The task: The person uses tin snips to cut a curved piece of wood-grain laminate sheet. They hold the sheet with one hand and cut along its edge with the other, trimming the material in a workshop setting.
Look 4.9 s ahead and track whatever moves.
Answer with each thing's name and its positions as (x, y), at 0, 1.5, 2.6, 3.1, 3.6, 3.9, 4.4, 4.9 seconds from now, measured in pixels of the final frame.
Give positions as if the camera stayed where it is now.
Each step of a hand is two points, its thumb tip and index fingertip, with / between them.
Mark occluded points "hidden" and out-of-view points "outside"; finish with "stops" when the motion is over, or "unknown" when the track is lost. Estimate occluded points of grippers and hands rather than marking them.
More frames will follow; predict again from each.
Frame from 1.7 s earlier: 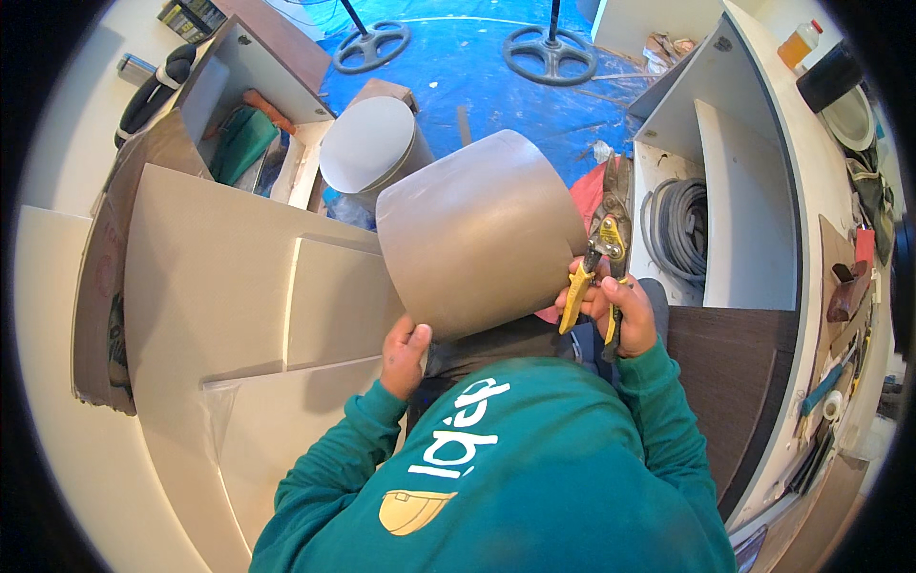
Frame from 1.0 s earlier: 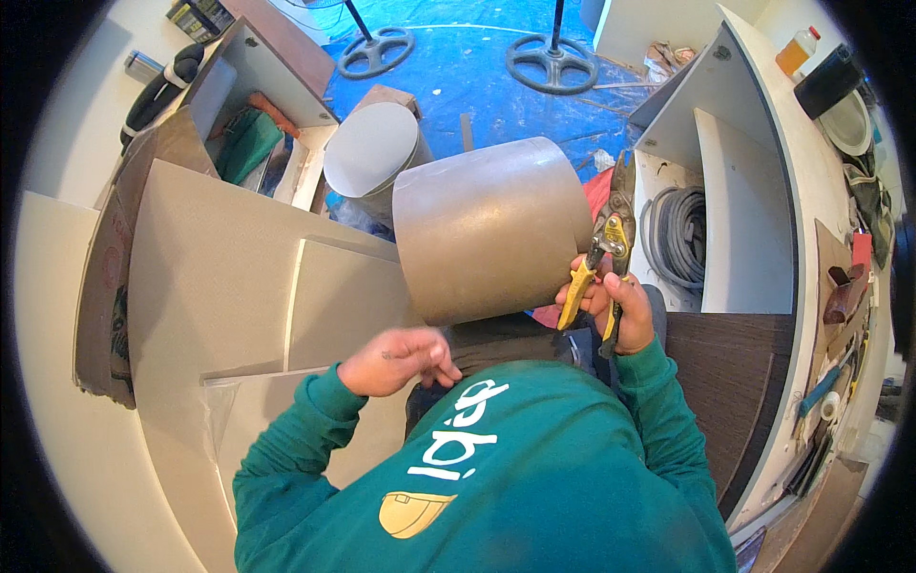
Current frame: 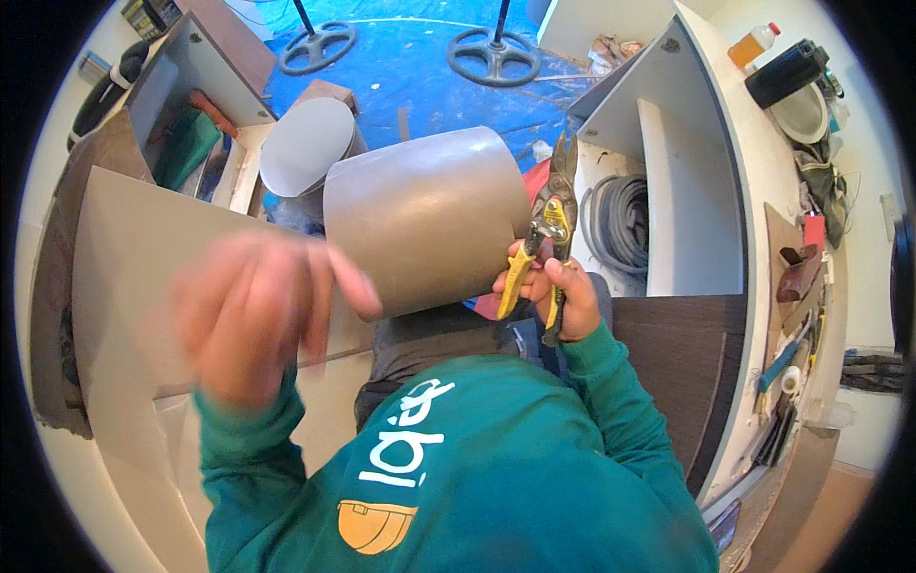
curved wood-grain laminate sheet: (425, 219) (451, 138) (483, 136) (488, 156) (490, 130) (497, 140) (438, 210) (417, 128)
yellow-handled tin snips: (548, 232) (582, 83) (620, 58) (601, 50) (580, 42) (614, 20) (629, 18) (631, 127)
left hand: (267, 263)/(305, 309) (436, 289)/(435, 262) (397, 226)/(394, 241) (439, 263)/(423, 227) (462, 242)/(457, 233) (433, 246)/(429, 248) (307, 178)/(317, 170) (281, 71)/(295, 68)
right hand: (553, 261)/(514, 249) (599, 78)/(558, 84) (636, 38)/(593, 37) (640, 5)/(590, 5) outside outside (654, 0)/(602, 6) (633, 127)/(605, 126)

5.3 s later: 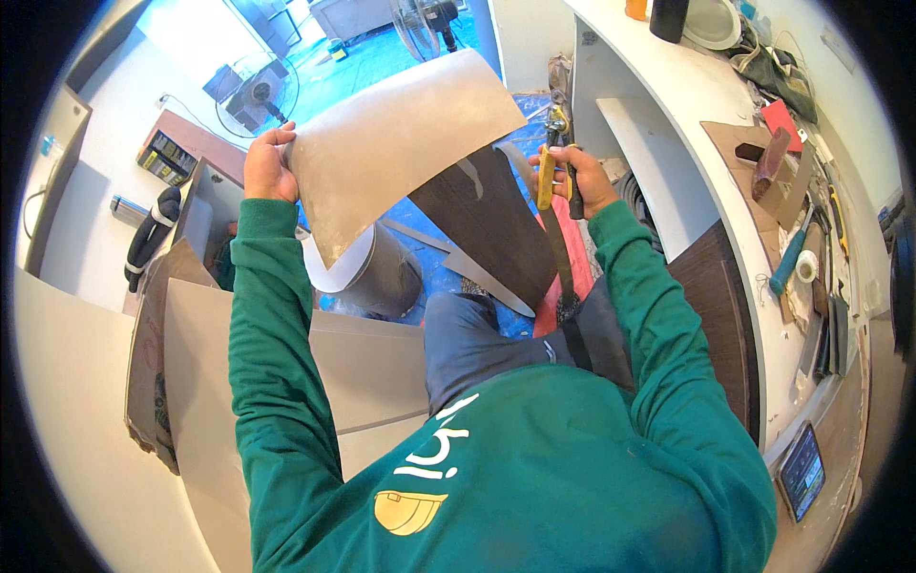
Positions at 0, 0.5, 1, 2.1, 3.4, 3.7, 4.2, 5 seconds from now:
curved wood-grain laminate sheet: (412, 150) (426, 140) (411, 108) (409, 258) (479, 217) (445, 146) (314, 198) (436, 312)
yellow-handled tin snips: (558, 140) (547, 173) (541, 149) (543, 177) (625, 173) (587, 88) (534, 132) (595, 220)
left hand: (288, 134)/(298, 122) (286, 121)/(296, 103) (251, 137)/(269, 118) (379, 185)/(359, 159) (396, 198)/(393, 179) (320, 52)/(320, 45) (186, 147)/(185, 117) (389, 363)/(378, 335)
right hand: (554, 149)/(541, 154) (538, 153)/(536, 162) (528, 154)/(526, 165) (560, 208)/(521, 203) (631, 195)/(589, 187) (600, 96)/(556, 91) (557, 157)/(512, 149) (598, 250)/(587, 240)

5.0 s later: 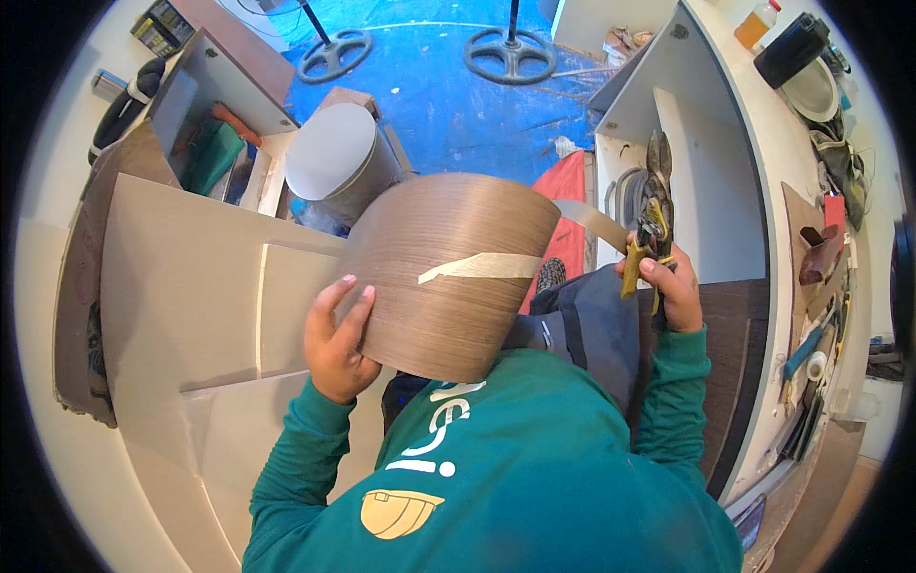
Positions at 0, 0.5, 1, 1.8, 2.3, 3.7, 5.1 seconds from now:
curved wood-grain laminate sheet: (447, 272) (468, 279) (467, 269) (474, 251) (458, 251) (411, 214) (418, 241)
yellow-handled tin snips: (653, 226) (654, 232) (644, 234) (647, 235) (638, 246) (576, 306) (581, 321)
left hand: (374, 321)/(370, 287) (416, 347)/(426, 304) (418, 298)/(416, 316) (430, 289)/(471, 275) (411, 284)/(437, 272) (362, 279)/(361, 237) (387, 320)/(385, 273)
right hand: (648, 262)/(632, 241) (647, 274)/(636, 248) (642, 286)/(626, 254) (645, 287)/(626, 255) (639, 297)/(617, 263) (578, 355)/(588, 340) (579, 363)/(585, 343)

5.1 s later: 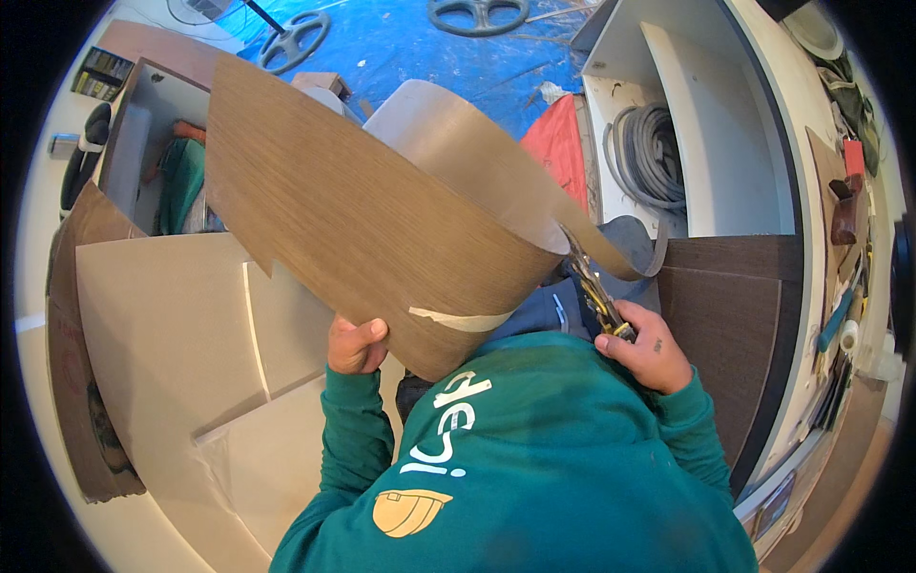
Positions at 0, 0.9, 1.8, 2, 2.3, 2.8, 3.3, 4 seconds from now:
curved wood-grain laminate sheet: (401, 229) (401, 227) (397, 228) (397, 228) (400, 222) (414, 222) (405, 217) (419, 212)
yellow-handled tin snips: (597, 294) (594, 296) (593, 300) (592, 298) (590, 298) (596, 299) (601, 297) (640, 286)
left hand: (381, 325)/(372, 270) (378, 333)/(369, 279) (378, 328)/(367, 276) (379, 332)/(368, 278) (380, 329)/(368, 275) (376, 306)/(365, 255) (374, 293)/(363, 246) (380, 288)/(371, 242)
right hand: (600, 343)/(604, 317) (596, 347)/(600, 323) (604, 354)/(608, 335) (600, 352)/(606, 337) (598, 356)/(600, 338) (601, 357)/(592, 324) (606, 357)/(598, 338) (645, 340)/(648, 304)

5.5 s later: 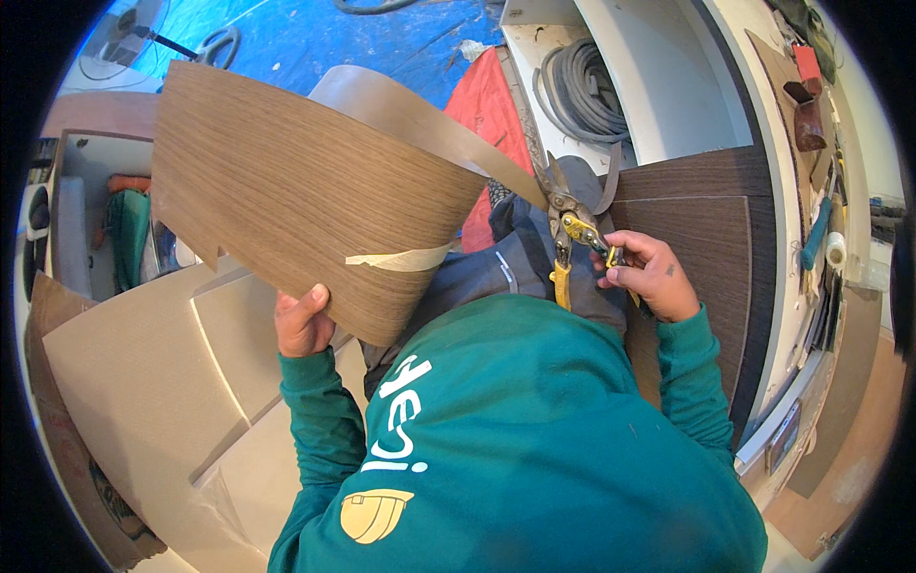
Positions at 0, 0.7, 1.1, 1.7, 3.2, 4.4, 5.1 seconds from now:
curved wood-grain laminate sheet: (336, 201) (327, 206) (286, 208) (281, 212) stops
yellow-handled tin snips: (574, 226) (538, 261) (533, 256) (528, 241) (522, 236) stops
left hand: (319, 290)/(305, 244) (318, 300)/(303, 250) (287, 316)/(265, 267) (279, 330)/(253, 270) (296, 343)/(263, 283) stops
right hand: (610, 274)/(600, 245) (569, 321)/(543, 274) (562, 324)/(546, 270) (544, 304)/(540, 266) (538, 290)/(541, 272) stops

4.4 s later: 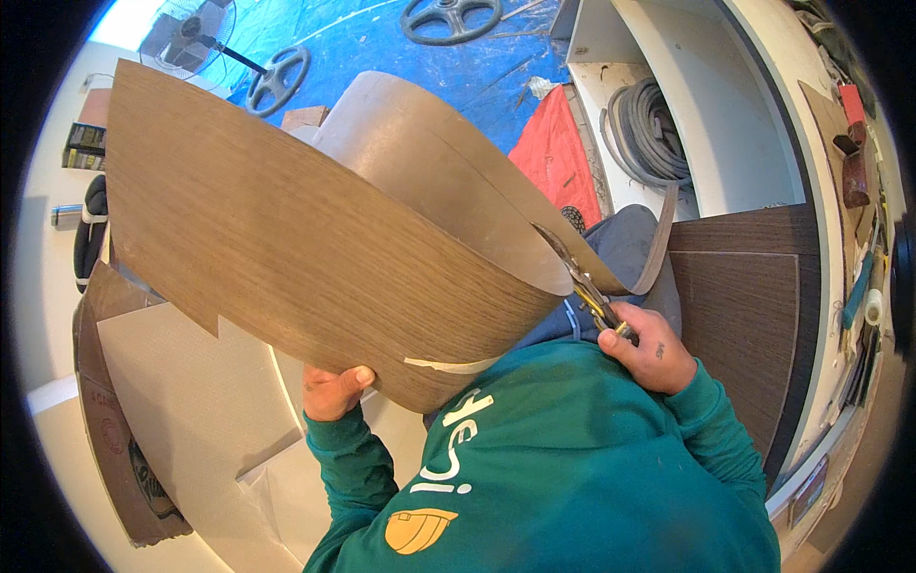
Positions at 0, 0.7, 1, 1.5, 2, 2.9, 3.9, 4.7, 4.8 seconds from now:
left hand: (366, 372)/(344, 318) (365, 371)/(340, 317) (363, 373)/(338, 318) (362, 374)/(338, 319) (358, 374)/(337, 322) (353, 377)/(331, 323) (350, 383)/(331, 329) (348, 390)/(330, 334) (348, 391)/(330, 334)

